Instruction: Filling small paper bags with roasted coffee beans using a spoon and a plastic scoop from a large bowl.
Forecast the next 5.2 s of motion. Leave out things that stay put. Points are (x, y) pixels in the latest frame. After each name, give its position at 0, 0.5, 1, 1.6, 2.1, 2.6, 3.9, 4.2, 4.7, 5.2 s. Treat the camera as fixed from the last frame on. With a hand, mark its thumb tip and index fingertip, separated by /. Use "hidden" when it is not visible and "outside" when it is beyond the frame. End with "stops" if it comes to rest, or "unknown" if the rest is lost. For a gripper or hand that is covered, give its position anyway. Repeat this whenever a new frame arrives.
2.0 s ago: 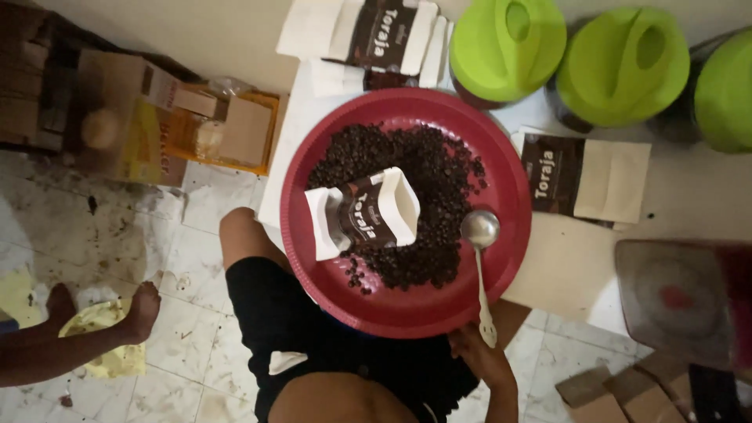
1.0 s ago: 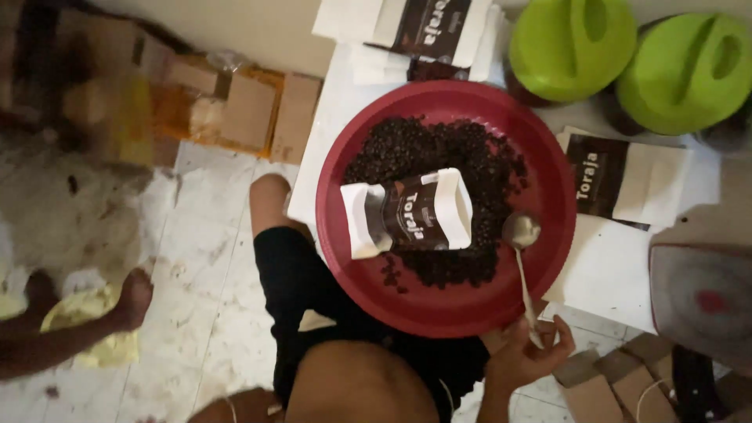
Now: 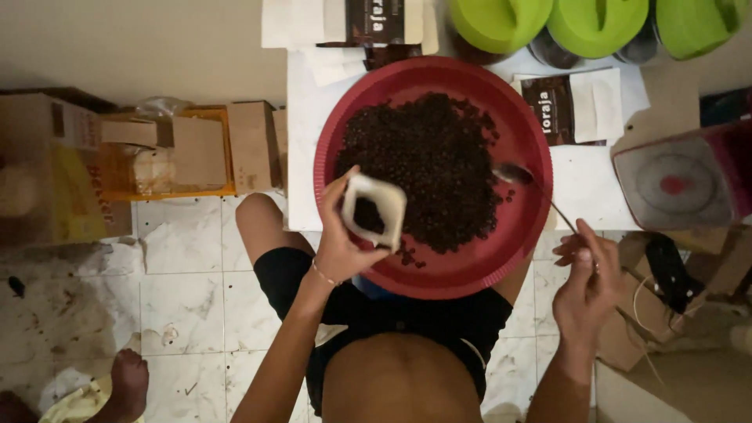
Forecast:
brown and white Toraja paper pouch: (372, 214) (338, 272) (311, 284) (284, 312) (279, 310) (313, 277) (330, 264) (329, 260) (334, 245) (332, 223)
long-handled metal spoon: (548, 201) (427, 104) (409, 143) (396, 139) (482, 175) (529, 271) (508, 238) (548, 217) (519, 210) (524, 200)
left hand: (396, 240)/(350, 176) (377, 262)/(305, 216) (350, 270)/(293, 214) (337, 312)/(260, 265) (335, 314)/(292, 263) (367, 286)/(351, 245) (388, 270)/(362, 221) (389, 270)/(366, 223) (396, 269)/(371, 227) (398, 261)/(364, 227)
right hand: (585, 245)/(576, 218) (453, 130)/(441, 112) (446, 165)/(431, 153) (437, 183)/(419, 164) (535, 226)/(531, 210) (618, 290)/(589, 291) (586, 251)/(544, 254) (581, 249)/(579, 249) (550, 259)/(542, 248) (558, 251)/(553, 236)

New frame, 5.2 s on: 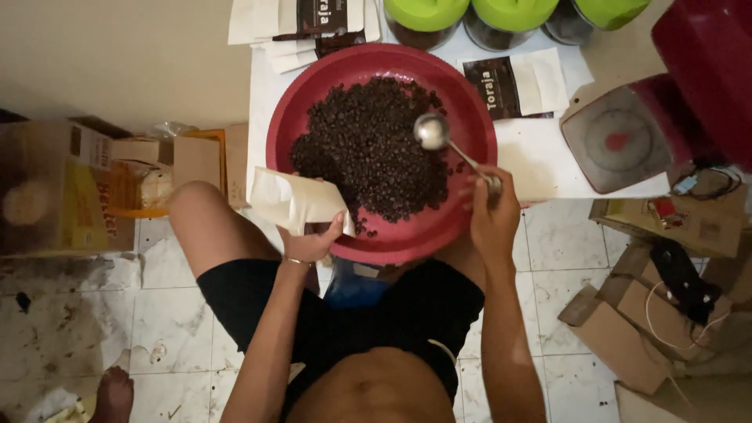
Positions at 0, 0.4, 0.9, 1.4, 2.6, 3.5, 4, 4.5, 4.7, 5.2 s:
brown and white Toraja paper pouch: (300, 202) (300, 197) (299, 201) (301, 198) (301, 213) (301, 204) (337, 170) (337, 165) (337, 164) (352, 163)
long-handled metal spoon: (457, 150) (456, 159) (458, 159) (446, 139) (452, 155) (444, 156) (470, 149) (447, 152) (444, 149) (455, 118)
left hand: (348, 218)/(312, 183) (343, 214)/(316, 190) (343, 214)/(313, 190) (346, 214)/(308, 174) (343, 217)/(301, 177) (348, 217)/(305, 174) (362, 205)/(324, 155) (363, 193)/(316, 148) (361, 195)/(315, 149) (361, 203)/(320, 148)
right hand: (480, 180)/(475, 169) (471, 188)/(464, 179) (480, 188)/(473, 175) (479, 173)/(469, 165) (489, 182)/(486, 174) (475, 182)/(471, 173) (510, 180)/(509, 168) (475, 176)/(474, 169) (474, 178)/(470, 170) (496, 140)/(497, 137)

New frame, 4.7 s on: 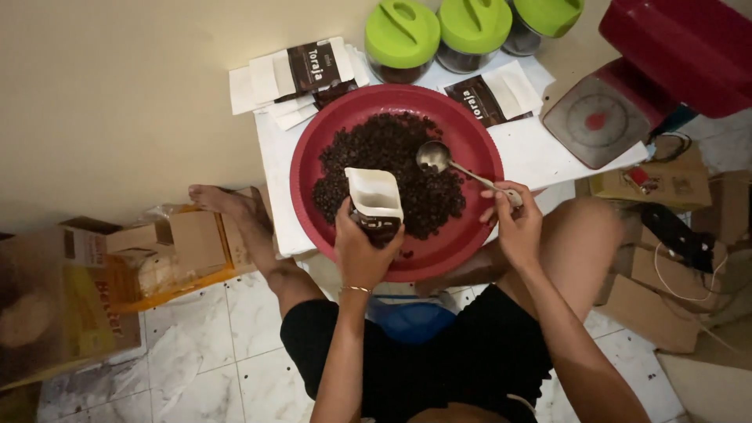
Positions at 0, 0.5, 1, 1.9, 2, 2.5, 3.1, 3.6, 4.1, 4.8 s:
brown and white Toraja paper pouch: (376, 206) (388, 203) (391, 205) (399, 216) (398, 215) (397, 210) (397, 212) (401, 208) stops
long-handled metal spoon: (466, 173) (476, 144) (432, 167) (409, 85) (397, 86) (403, 83) (391, 81) (384, 83) (381, 89) (376, 92)
right hand: (500, 192)/(495, 186) (518, 154)/(518, 151) (507, 205)/(506, 203) (432, 90)/(422, 79) (421, 93)/(410, 83) (426, 82)/(414, 74) (416, 76)/(406, 69) (408, 82)/(397, 76) (405, 80)/(393, 81) (403, 85)/(390, 85)

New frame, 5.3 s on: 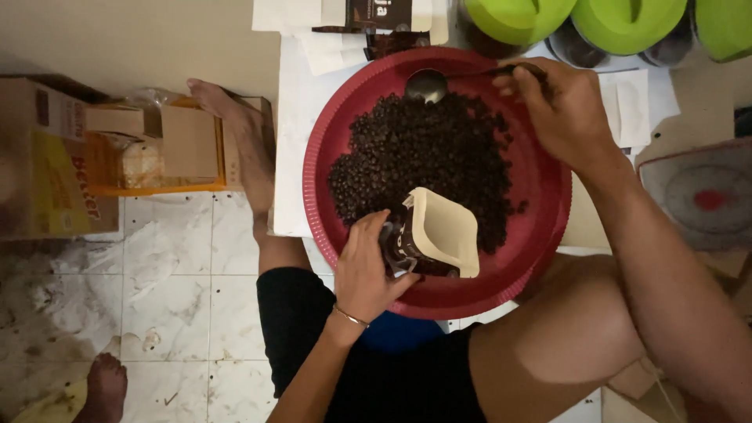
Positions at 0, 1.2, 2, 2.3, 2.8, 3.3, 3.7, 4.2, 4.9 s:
long-handled metal spoon: (470, 75) (465, 85) (474, 72) (494, 77) (454, 76) (437, 81) (440, 77) (501, 90) (543, 277)
right hand: (518, 77)/(503, 65) (522, 88)/(501, 75) (550, 63)/(525, 65) (582, 66)/(550, 65) (515, 61)/(493, 61) (488, 69)/(468, 74) (507, 60)/(483, 66) (605, 70)/(579, 68) (570, 372)/(582, 346)

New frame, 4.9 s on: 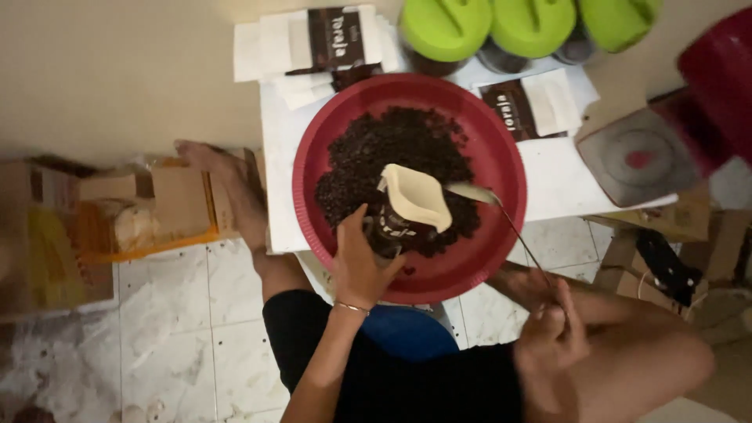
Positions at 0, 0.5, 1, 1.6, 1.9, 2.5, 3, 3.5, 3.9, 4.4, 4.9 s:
brown and white Toraja paper pouch: (407, 211) (383, 202) (388, 228) (366, 222) (347, 212) (368, 227) (371, 230) (378, 234) stops
long-handled metal spoon: (513, 229) (528, 230) (543, 215) (509, 241) (482, 266) (504, 179) (527, 205) (519, 203) (504, 216) (511, 198) (516, 194)
left hand: (403, 253)/(363, 203) (399, 243)/(354, 196) (412, 264)/(357, 221) (407, 254)/(355, 217) (385, 248)/(329, 198) (386, 262)/(342, 210) (386, 261)/(345, 212) (384, 264)/(346, 212) (388, 263)/(344, 212) (383, 268)/(347, 214) (387, 267)/(350, 216)
right hand: (554, 304)/(558, 277) (572, 279)/(564, 257) (566, 264)/(565, 258) (517, 285)/(522, 279) (474, 296)/(471, 288) (525, 222)/(515, 199) (550, 259)/(542, 235) (545, 252)/(541, 229) (534, 260)/(527, 239) (532, 245)/(530, 220) (544, 234)/(535, 212)

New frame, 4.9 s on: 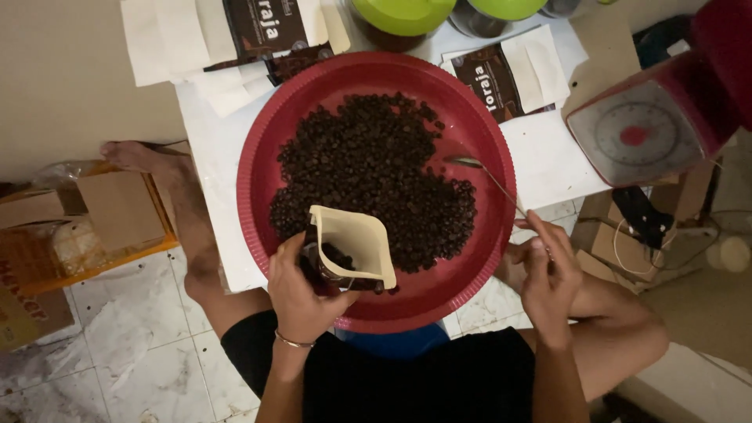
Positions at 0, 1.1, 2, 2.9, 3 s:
long-handled metal spoon: (501, 189) (421, 193) (418, 187) (428, 160) (461, 131)
right hand: (536, 236)/(525, 211) (442, 254)/(438, 219) (459, 233)/(445, 205) (481, 205)/(468, 178) (505, 185)/(492, 162)

